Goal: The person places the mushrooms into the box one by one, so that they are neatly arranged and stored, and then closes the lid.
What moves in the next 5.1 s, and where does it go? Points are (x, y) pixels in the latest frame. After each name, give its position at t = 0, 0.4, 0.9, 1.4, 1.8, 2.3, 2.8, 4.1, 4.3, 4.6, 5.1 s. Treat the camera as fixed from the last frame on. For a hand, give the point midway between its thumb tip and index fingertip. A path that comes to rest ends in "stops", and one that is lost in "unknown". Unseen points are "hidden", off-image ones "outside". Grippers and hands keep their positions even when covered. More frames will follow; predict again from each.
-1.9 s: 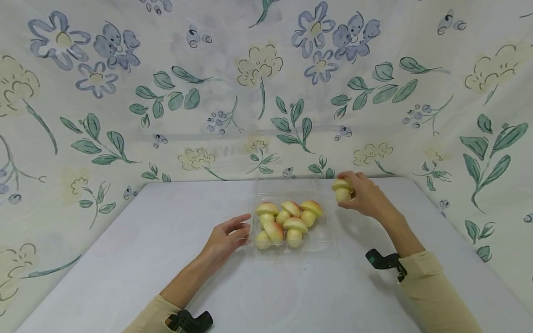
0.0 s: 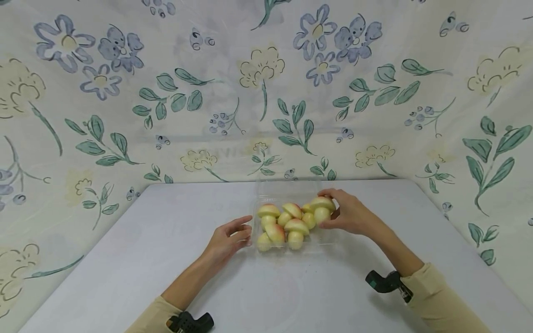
yellow mushroom with reddish cap: (321, 209) (318, 217) (314, 225) (314, 227) (314, 230) stops
right hand: (305, 210) (301, 218) (299, 221) (300, 224) (300, 227) (300, 229) (300, 226) (315, 204) (314, 201) (312, 197) (310, 192)

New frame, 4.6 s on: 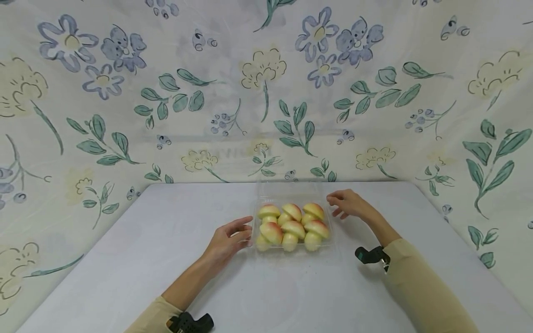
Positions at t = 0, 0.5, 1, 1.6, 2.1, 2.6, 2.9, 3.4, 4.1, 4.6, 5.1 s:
clear plastic box lid: (291, 191) (291, 191) (291, 191) (290, 187) (291, 171) (290, 166) (289, 165) (289, 178) (288, 207) (288, 212) (288, 212)
left hand: (239, 225) (238, 225) (238, 224) (238, 224) (236, 223) (235, 223) (235, 222) (236, 221) (235, 221) (230, 214) unknown
right hand: (313, 198) (311, 193) (309, 190) (309, 187) (310, 184) (309, 182) (310, 182) (310, 186) (313, 194) (314, 201) unknown

